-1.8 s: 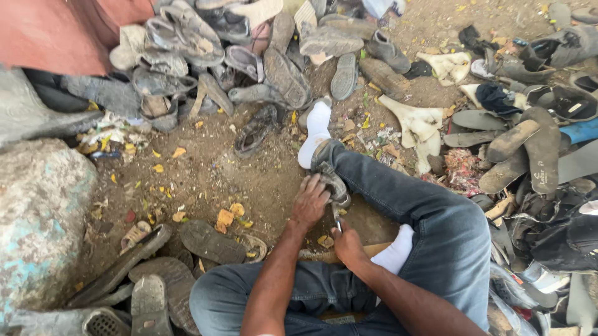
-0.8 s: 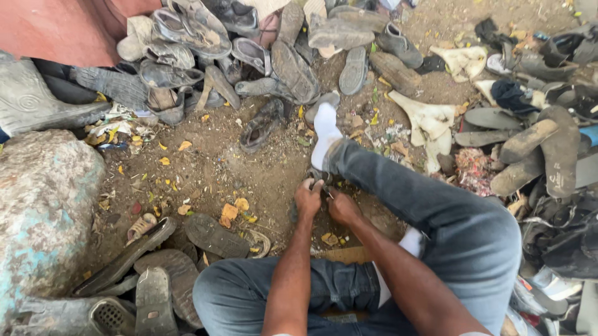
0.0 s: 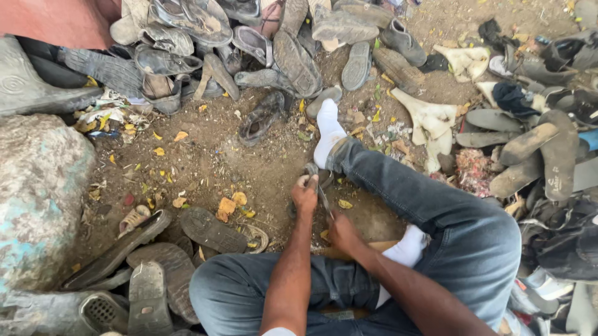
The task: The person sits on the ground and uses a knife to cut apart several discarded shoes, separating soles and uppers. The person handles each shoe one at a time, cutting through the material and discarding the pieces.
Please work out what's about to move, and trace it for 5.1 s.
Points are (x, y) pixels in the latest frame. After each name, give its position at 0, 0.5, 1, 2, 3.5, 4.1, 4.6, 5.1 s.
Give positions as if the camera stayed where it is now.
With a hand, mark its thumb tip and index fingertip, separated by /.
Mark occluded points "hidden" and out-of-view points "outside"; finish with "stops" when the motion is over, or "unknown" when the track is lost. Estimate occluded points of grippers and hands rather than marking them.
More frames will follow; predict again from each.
knife: (326, 204) (325, 194) (328, 206) (315, 222) (329, 222) (313, 196) (321, 212) (342, 212)
worn grey shoe: (311, 181) (304, 177) (303, 183) (297, 184) (311, 185) (297, 194) (295, 197) (283, 193)
left hand: (316, 170)/(314, 172) (308, 159)/(307, 164) (297, 161)/(296, 163) (286, 164)/(288, 166) (325, 187)/(321, 194) (308, 203)/(301, 203) (312, 209)/(302, 212) (300, 204)/(291, 207)
right hand: (327, 218)/(327, 209) (326, 201)/(324, 193) (330, 213)/(329, 207) (315, 234)/(311, 228) (326, 238)/(330, 226) (322, 203)/(318, 190) (332, 221)/(333, 220) (350, 226)/(352, 225)

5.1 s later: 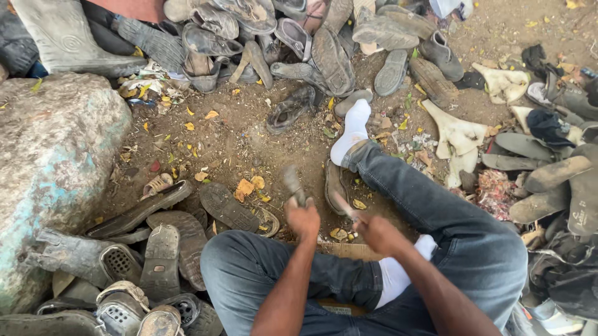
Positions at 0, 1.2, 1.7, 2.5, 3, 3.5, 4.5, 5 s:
knife: (349, 212) (345, 212) (345, 196) (346, 172) (340, 172) (345, 162) (347, 169) (344, 181)
worn grey shoe: (295, 185) (283, 172) (378, 171) hidden hidden hidden hidden hidden
dark brown shoe sole: (335, 189) (335, 189) (335, 189) outside hidden hidden hidden hidden
black laced shoe: (292, 109) (292, 109) (292, 109) (292, 109) (292, 109) (312, 151) (327, 158) (329, 167)
left hand: (310, 198)/(301, 200) (306, 179)/(290, 177) (405, 174)/(389, 164) (148, 334)/(141, 314) (306, 106)/(294, 87) (305, 171)/(301, 165) (335, 178)/(328, 175) (335, 192)/(327, 184)
right hand: (355, 226)/(357, 226) (346, 219)/(351, 226) (353, 213)/(356, 213) (347, 187)/(349, 178) (340, 183)/(345, 171) (343, 174)/(348, 161) (348, 184)/(350, 172) (351, 197)/(353, 185)

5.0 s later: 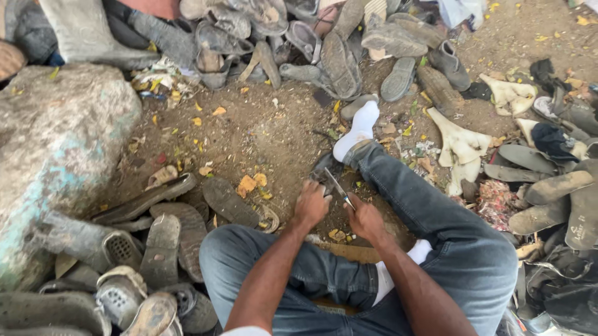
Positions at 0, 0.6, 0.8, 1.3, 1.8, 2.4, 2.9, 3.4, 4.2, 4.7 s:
knife: (339, 189) (325, 183) (328, 186) (329, 192) (327, 196) (323, 208) (331, 212) (336, 221) (351, 230) (349, 225)
black laced shoe: (325, 174) (325, 170) (324, 169) (323, 172) (322, 175) (321, 178) (324, 182) (329, 185) (339, 190) (344, 191)
left hand: (330, 199)/(322, 191) (324, 195)/(322, 189) (322, 190)/(320, 186) (320, 191)/(317, 186) (316, 189)/(312, 185) (322, 194)/(317, 188) (335, 200)/(329, 195) (339, 200)/(337, 198) (355, 195)/(353, 194) (349, 185)/(349, 184)
right hand: (346, 205)/(349, 193) (338, 197)/(339, 192) (342, 203)/(344, 199) (345, 221)/(343, 198) (326, 203)/(327, 203) (321, 215)/(320, 220) (331, 222)/(330, 226) (335, 230)/(337, 230) (349, 238)/(351, 236) (345, 233)/(349, 229)

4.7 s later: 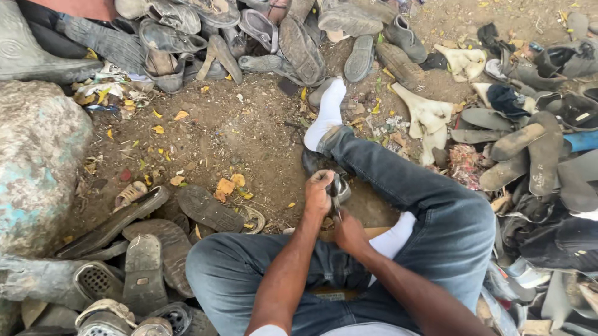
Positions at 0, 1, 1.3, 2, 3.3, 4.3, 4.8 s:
knife: (337, 209) (342, 206) (348, 207) (325, 166) (314, 196) (317, 198) (304, 206)
black laced shoe: (327, 177) (335, 172) (330, 172) (296, 169) (301, 163) stops
left hand: (332, 170)/(332, 169) (332, 186)/(346, 175) (334, 184)/(336, 178) (321, 150)/(312, 147) (315, 153)/(307, 148) (310, 158)/(303, 157) (305, 157)/(301, 152)
right hand: (335, 218)/(338, 214) (337, 206)/(340, 200) (345, 217)/(347, 216) (322, 170)/(321, 164) (311, 196)/(314, 192) (316, 205)/(318, 208) (303, 214)/(304, 219)

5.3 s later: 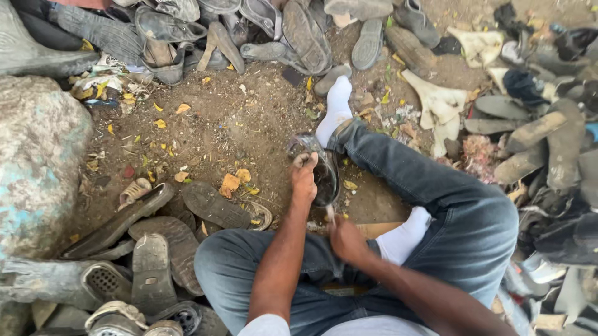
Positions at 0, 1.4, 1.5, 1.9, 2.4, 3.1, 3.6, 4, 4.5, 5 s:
knife: (331, 215) (338, 209) (343, 204) (317, 152) (328, 164) (334, 192) (338, 206) (327, 197) (329, 196) (368, 191)
black laced shoe: (316, 168) (308, 172) (305, 176) (305, 172) (305, 172) (301, 178) (298, 197) (307, 213) (308, 222) (293, 207)
left hand: (316, 151)/(312, 151) (299, 174)/(297, 152) (300, 166)/(295, 160) (311, 156)/(303, 160) (315, 161)/(309, 165) (313, 165)/(308, 169) (312, 177)/(306, 183) (319, 198)/(312, 201) (319, 217)/(310, 213) (301, 191)/(291, 195)
right hand: (329, 229)/(331, 224) (350, 217)/(350, 211) (355, 208)/(358, 207) (324, 161)/(321, 152) (332, 178)/(327, 155) (338, 203)/(331, 182) (359, 230)/(345, 204) (354, 215)/(340, 200) (358, 213)/(340, 190) (388, 212)/(379, 198)

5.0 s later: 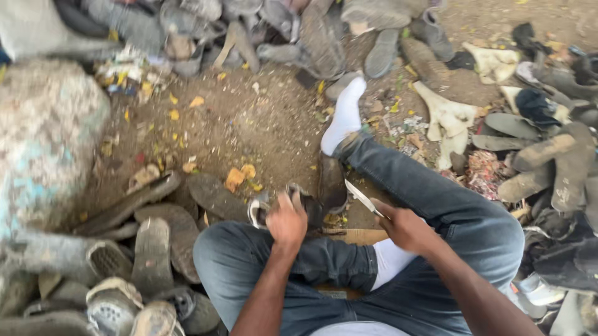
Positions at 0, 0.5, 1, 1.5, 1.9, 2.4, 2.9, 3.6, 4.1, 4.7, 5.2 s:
knife: (363, 200) (336, 186) (339, 198) (338, 198) (350, 180) (354, 170) (350, 130) (320, 37) (315, 53) (298, 49) (339, 134)
black laced shoe: (288, 208) (307, 156) (280, 159) (520, 235) (486, 160) (471, 126) stops
black shoe sole: (332, 183) (332, 183) (332, 183) (332, 183) (339, 184) (140, 227) hidden hidden hidden hidden hidden
dusty brown treaded shoe: (321, 42) (321, 42) (321, 42) (321, 42) (321, 42) (321, 42) (321, 42) (306, 43) (266, 126) (270, 127) (270, 145)
small grey shoe: (342, 86) (342, 86) (342, 86) (342, 86) (342, 86) (342, 86) (342, 86) (342, 86) (340, 78) (309, 97) (312, 160)
left hand: (296, 193)/(287, 197) (329, 164)/(315, 146) (292, 151)/(267, 158) (532, 253)/(543, 239) (322, 176)/(328, 191) (198, 245)/(206, 237) (292, 138)/(279, 131) (294, 136)/(286, 130) (283, 137)/(252, 132) (292, 147)/(267, 128) (306, 162)/(293, 144)
right hand: (381, 222)/(374, 207) (345, 203)/(342, 186) (355, 217)/(347, 201) (351, 218)/(345, 204) (359, 197)/(358, 180) (358, 187)/(360, 169) (342, 151)/(349, 154) (301, 65)/(320, 58) (311, 73)/(321, 73) (308, 69)/(314, 70) (323, 150)/(326, 158)

